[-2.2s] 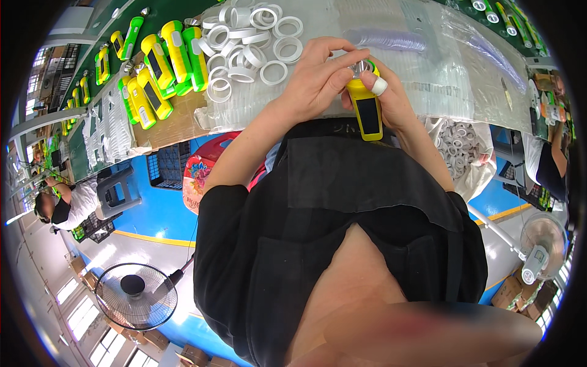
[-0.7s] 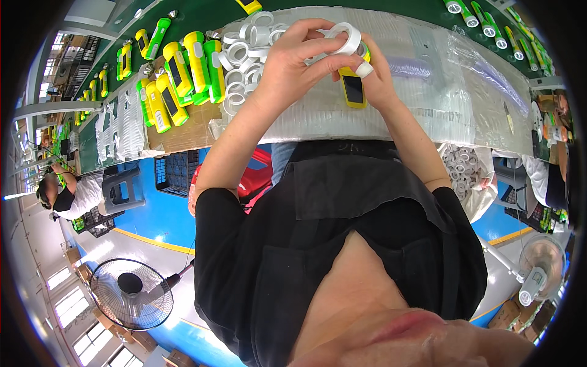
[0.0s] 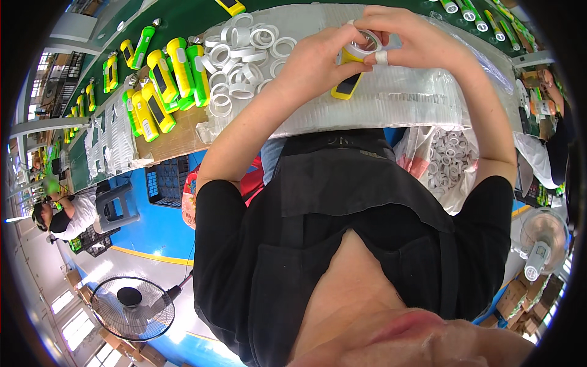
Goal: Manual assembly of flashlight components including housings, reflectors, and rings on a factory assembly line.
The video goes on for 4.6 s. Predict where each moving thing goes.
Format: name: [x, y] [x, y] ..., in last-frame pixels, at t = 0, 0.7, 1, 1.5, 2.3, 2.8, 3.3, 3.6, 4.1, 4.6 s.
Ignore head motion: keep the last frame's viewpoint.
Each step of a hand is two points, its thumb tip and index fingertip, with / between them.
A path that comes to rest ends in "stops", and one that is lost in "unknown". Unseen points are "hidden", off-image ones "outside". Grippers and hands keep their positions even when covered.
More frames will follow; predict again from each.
yellow and green flashlight: [349, 73] [353, 75] [356, 75] [352, 14] outside hidden hidden hidden hidden hidden
yellow and green flashlight: [230, 5] [230, 5] [230, 5] [230, 5] outside [351, 70] [345, 113] [372, 100] [376, 103] [348, 113]
white plastic ring: [365, 42] [367, 44] [375, 43] [386, 13] outside hidden hidden hidden hidden hidden
left hand: [370, 72]/[364, 44] [373, 63]/[365, 40] [375, 67]/[372, 34] [348, 29]/[342, 6] outside [341, 29]/[350, 15] [336, 79]/[354, 71] [346, 55]/[336, 34] [352, 65]/[348, 41] [341, 87]/[355, 75]
right hand: [369, 50]/[361, 22] [365, 45]/[379, 27] [370, 48]/[365, 25] outside outside [356, 62]/[338, 63] [332, 82]/[322, 75] [374, 69]/[358, 59] [371, 75]/[355, 68] [345, 81]/[328, 81]

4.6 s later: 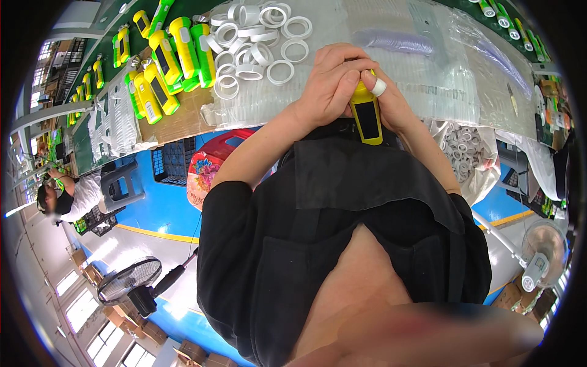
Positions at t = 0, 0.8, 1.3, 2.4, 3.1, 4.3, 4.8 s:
yellow and green flashlight: [366, 108] [361, 54] [363, 60] [372, 63] [353, 8] [531, 110] [531, 110]
yellow and green flashlight: [183, 47] [183, 47] [183, 47] [183, 47] [183, 47] [364, 75] [362, 111]
white plastic ring: [294, 50] [303, 15] [358, 21] [387, 29] hidden [526, 111] [526, 111]
left hand: [357, 75]/[372, 62] [314, 32]/[302, 3] [359, 51]/[360, 26] [389, 55]/[382, 27] [350, 33]/[340, 2] [324, 25]/[322, 12] [361, 65]/[375, 67]
right hand: [362, 68]/[343, 66] [356, 31]/[344, 14] [362, 33]/[351, 9] [386, 37]/[405, 21] outside [370, 49]/[348, 31] [355, 77]/[340, 65]

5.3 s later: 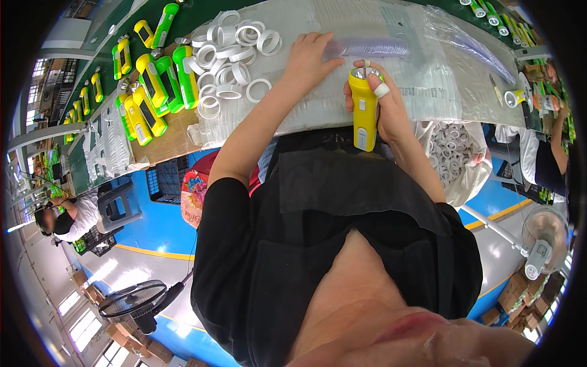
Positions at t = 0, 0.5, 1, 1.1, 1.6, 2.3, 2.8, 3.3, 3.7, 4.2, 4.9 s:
yellow and green flashlight: [365, 110] [356, 113] [340, 122] [338, 121] [331, 124] [317, 93] [310, 96] [308, 98] [311, 85] [316, 66] [326, 74]
white plastic ring: hidden hidden hidden hidden hidden hidden hidden hidden hidden [264, 54] [336, 39]
left hand: [341, 59]/[329, 32] [350, 76]/[362, 61] [321, 95]/[338, 78] [323, 95]/[340, 77] [318, 98]/[337, 83] [335, 78]/[336, 50] [335, 85]/[336, 54] [332, 83]/[337, 55] [305, 73]/[294, 41] [278, 71]/[272, 61] [340, 70]/[334, 43]
right hand: [371, 71]/[353, 62] [353, 77]/[337, 69] [335, 95]/[319, 88] [335, 92]/[317, 86] [327, 96]/[311, 87] [319, 101]/[312, 59] [314, 110]/[310, 63] [311, 108]/[310, 65] [320, 82]/[315, 52] [319, 50]/[314, 33] [350, 54]/[349, 28]

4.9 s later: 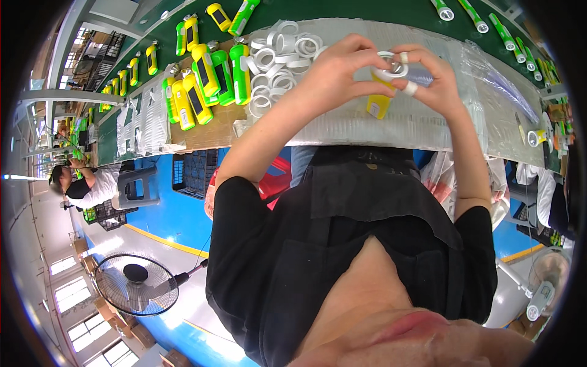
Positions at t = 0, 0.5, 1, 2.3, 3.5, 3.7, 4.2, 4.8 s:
yellow and green flashlight: [537, 137] [537, 137] [537, 137] [537, 137] [541, 132] [465, 104] [370, 114] [372, 94]
yellow and green flashlight: [382, 94] [398, 90] [397, 95] [423, 65] [451, 1] stops
white plastic ring: [533, 139] [533, 139] [533, 139] [533, 139] [551, 156] [490, 106] [369, 79] [371, 87]
white plastic ring: [390, 65] [406, 67] [408, 66] [441, 60] [466, 16] stops
left hand: [387, 93]/[385, 68] [407, 94]/[398, 64] [411, 91]/[403, 62] [400, 96]/[401, 62] [444, 92]/[466, 62] [461, 126]/[475, 83] [360, 101]/[365, 63] [395, 105]/[392, 82]
right hand: [395, 80]/[397, 56] [420, 90]/[418, 63] [423, 103]/[416, 63] [434, 59]/[427, 44] [546, 146]/[559, 149] [484, 112]/[506, 82] [349, 133]/[347, 114] [357, 115]/[362, 97]

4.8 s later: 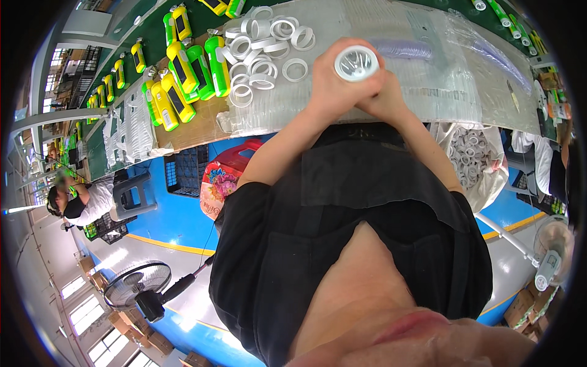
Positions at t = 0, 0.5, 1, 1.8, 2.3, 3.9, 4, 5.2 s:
yellow and green flashlight: [358, 72] [369, 66] [381, 62] [367, 47] [385, 67] [416, 71] [416, 71] [435, 89]
white plastic ring: [356, 63] [373, 58] [340, 27] [327, 50] [321, 61] stops
left hand: [382, 79]/[377, 56] [387, 82]/[365, 21] [356, 41]/[331, 15] [339, 48]/[347, 33] unknown
right hand: [345, 93]/[348, 75] [351, 81]/[355, 60] [352, 75]/[362, 50] [352, 55]/[358, 21] [370, 56]/[370, 31] [436, 62]/[428, 39] [436, 62]/[428, 39] [468, 82]/[460, 61]

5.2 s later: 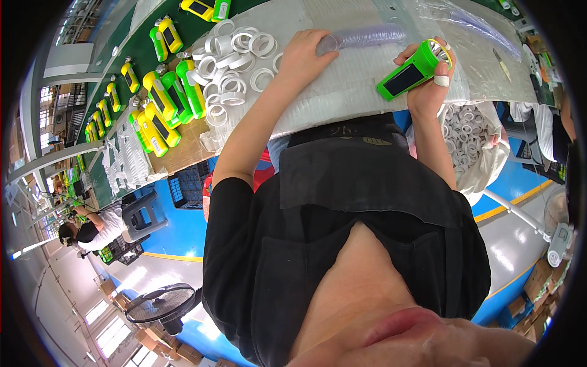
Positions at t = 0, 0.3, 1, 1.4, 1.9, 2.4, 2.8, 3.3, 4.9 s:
yellow and green flashlight: [413, 71] [414, 70] [387, 85] [396, 88] [409, 79] [393, 71] [385, 64] [385, 59] [397, 55]
clear round lens: [325, 44] [320, 43] [353, 32] [373, 32] outside hidden hidden hidden hidden
left hand: [335, 52]/[329, 32] [334, 51]/[326, 29] [359, 44]/[363, 14] [360, 36]/[354, 13] outside unknown
right hand: [445, 59]/[434, 36] [444, 58]/[433, 35] [392, 57]/[371, 39] [404, 58]/[382, 41] [423, 60]/[409, 29] [409, 50]/[395, 20] [398, 43]/[387, 17] [390, 47]/[385, 18] [412, 57]/[409, 25]

